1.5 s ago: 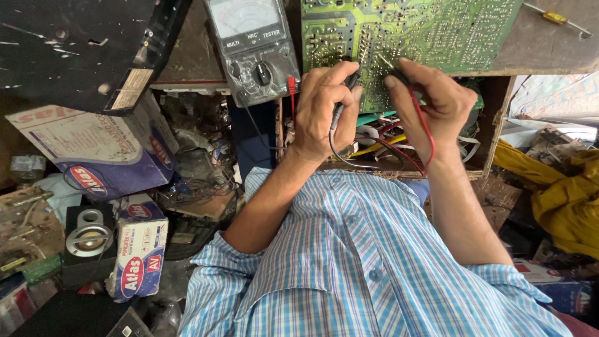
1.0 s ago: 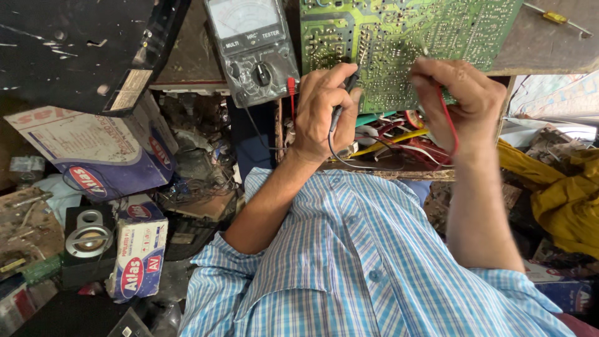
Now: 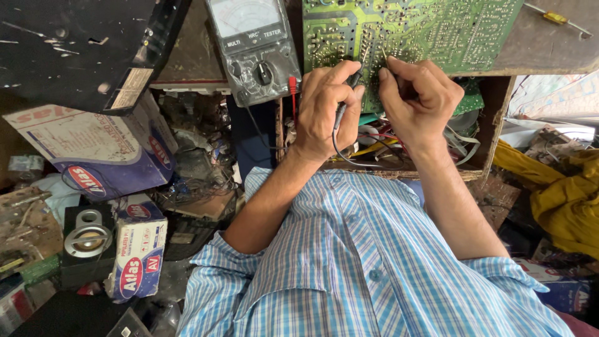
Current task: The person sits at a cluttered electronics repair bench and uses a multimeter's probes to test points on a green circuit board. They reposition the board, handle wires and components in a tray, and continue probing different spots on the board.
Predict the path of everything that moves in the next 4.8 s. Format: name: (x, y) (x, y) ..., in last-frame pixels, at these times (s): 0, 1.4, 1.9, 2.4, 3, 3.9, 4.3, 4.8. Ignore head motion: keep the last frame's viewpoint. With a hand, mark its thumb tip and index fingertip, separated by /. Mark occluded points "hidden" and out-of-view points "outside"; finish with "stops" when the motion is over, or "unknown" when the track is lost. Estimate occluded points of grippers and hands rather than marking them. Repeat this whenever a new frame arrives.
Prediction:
multimeter probe with black lead: (347, 95) (347, 95) (344, 102) (343, 103) (344, 105) (347, 101) (351, 72) (355, 70)
multimeter probe with red lead: (398, 80) (400, 80) (396, 87) (395, 90) (394, 91) (418, 102) (413, 75) (405, 53)
left hand: (362, 90)/(349, 94) (361, 90)/(348, 97) (356, 94)/(344, 99) (356, 97)/(345, 99) (358, 96)/(347, 97) (362, 93)/(354, 86) (370, 64)/(360, 56) (369, 65)/(360, 60)
right hand: (386, 69)/(392, 62) (392, 71)/(397, 70) (390, 78)/(396, 82) (388, 82)/(396, 86) (383, 78)/(388, 77) (408, 89)/(415, 94) (401, 63)/(405, 66) (392, 44)/(398, 41)

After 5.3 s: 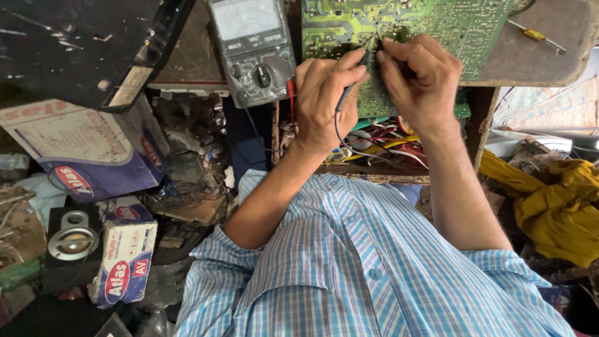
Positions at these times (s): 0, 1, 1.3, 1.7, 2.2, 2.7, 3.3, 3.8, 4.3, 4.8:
large green circuit board: (400, 45) (400, 45) (400, 45) (400, 45) (400, 45) (400, 45) (400, 45) (385, 65) (396, 66) (396, 64)
multimeter probe with black lead: (353, 78) (347, 59) (345, 59) (346, 59) (349, 59) (340, 109) (314, 125) (311, 128) (316, 132) (330, 124)
multimeter probe with red lead: (395, 61) (397, 71) (391, 70) (390, 66) (392, 65) (409, 107) (396, 123) (411, 112) (414, 114) (374, 100)
left hand: (366, 75)/(358, 70) (362, 53)/(349, 53) (360, 53)/(345, 53) (362, 55)/(348, 55) (365, 54)/(351, 55) (362, 101)/(354, 84) (330, 115)/(325, 104) (331, 120)/(322, 112) (336, 115)/(325, 109) (344, 110)/(337, 103)
right hand: (387, 56)/(389, 52) (383, 60)/(390, 57) (377, 60)/(383, 56) (378, 57)/(383, 49) (380, 53)/(383, 48) (399, 95)/(406, 92) (386, 118)/(388, 117) (415, 97)/(414, 97) (406, 108)/(416, 104) (370, 103)/(378, 98)

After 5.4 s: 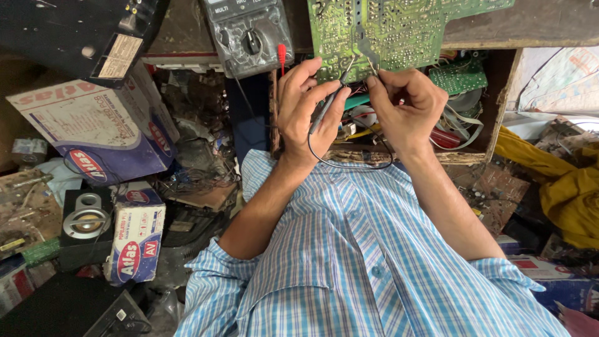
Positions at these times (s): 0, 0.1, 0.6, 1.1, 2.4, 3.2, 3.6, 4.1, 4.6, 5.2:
large green circuit board: (397, 24) (397, 24) (397, 24) (397, 24) (397, 24) (397, 24) (420, 8) hidden hidden outside
multimeter probe with black lead: (328, 103) (329, 102) (332, 105) (341, 103) (358, 113) (460, 116) (510, 100) (510, 35) outside outside
left hand: (349, 91)/(334, 80) (348, 90)/(334, 79) (348, 93)/(338, 83) (357, 93)/(349, 82) (344, 108)/(347, 94) (320, 53)/(352, 47) (338, 19)/(367, 8) outside outside outside
right hand: (373, 76)/(383, 79) (373, 76)/(382, 77) (371, 73)/(381, 76) (374, 75)/(389, 88) (372, 118)/(375, 106) (441, 112)/(452, 107) (487, 93)/(515, 85) (474, 14)/(498, 5) outside outside

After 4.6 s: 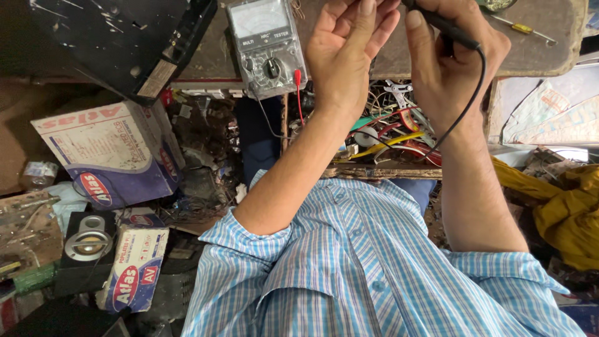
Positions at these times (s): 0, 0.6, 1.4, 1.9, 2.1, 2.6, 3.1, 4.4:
large green circuit board: hidden (410, 13) (384, 45) stops
multimeter probe with black lead: (442, 24) (465, 29) (453, 116) (342, 136) (344, 134) (351, 145) (363, 132) (359, 170)
tiny electronic component: hidden hidden hidden (274, 109) (287, 112) (307, 111) (319, 108) (356, 151)
left hand: outside (385, 35)/(365, 21) (327, 139)/(324, 122) (275, 118)/(267, 105) (285, 118)/(290, 108) (305, 116)/(310, 99) (318, 114)/(323, 91) (336, 170)/(354, 158)
right hand: (418, 9)/(424, 6) (428, 34)/(426, 36) (443, 117)/(439, 104) (376, 160)/(345, 146) (345, 170)/(341, 142) (354, 160)/(354, 149) (362, 141)/(370, 127) (360, 140)/(364, 130)

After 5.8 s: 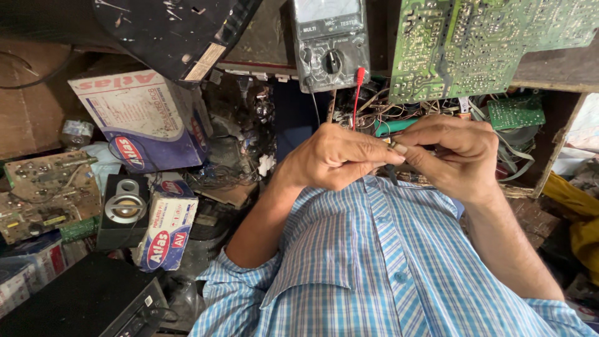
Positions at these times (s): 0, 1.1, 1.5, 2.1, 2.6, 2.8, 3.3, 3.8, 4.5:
multimeter probe with black lead: (390, 170) (394, 162) (393, 162) (393, 156) (392, 159) (391, 159) (390, 162) stops
multimeter probe with red lead: (419, 147) (425, 139) (425, 141) (424, 122) (411, 130) (413, 132) stops
tiny electronic component: (392, 144) (395, 136) (397, 137) (397, 132) stops
left hand: (376, 163)/(397, 156) (380, 151)/(398, 145) (380, 153)/(399, 148) (379, 147)/(398, 141) (380, 149)/(398, 142) (379, 149)/(396, 143) (378, 150)/(396, 147) (374, 147)/(393, 143) (379, 148)/(394, 145)
right hand: (402, 146)/(404, 141) (403, 134)/(406, 127) (405, 137)/(406, 131) (410, 121)/(410, 114) (407, 133)/(399, 119) (406, 135)/(399, 121) (400, 134)/(395, 132) (402, 131)/(393, 125) (402, 130)/(396, 126)

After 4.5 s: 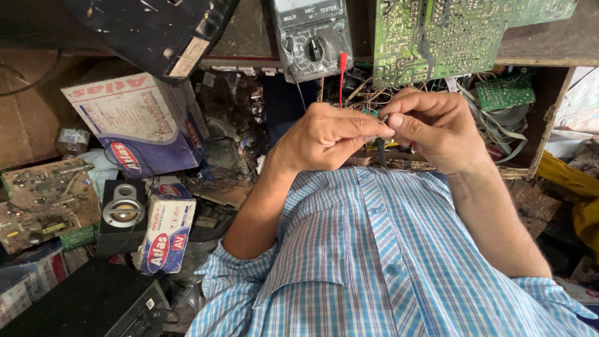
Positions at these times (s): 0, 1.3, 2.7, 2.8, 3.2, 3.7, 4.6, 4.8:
large green circuit board: (452, 30) (452, 30) outside outside outside outside outside outside
tiny electronic component: (386, 119) hidden (499, 75) (519, 66) (539, 14) outside outside outside
left hand: (371, 136)/(385, 131) (362, 124)/(372, 115) (362, 83)/(372, 68) (371, 68)/(380, 53) outside outside outside outside
right hand: (393, 117)/(387, 114) (382, 147)/(390, 115) (500, 81)/(496, 83) (520, 71)/(515, 73) (537, 18)/(535, 27) outside outside outside

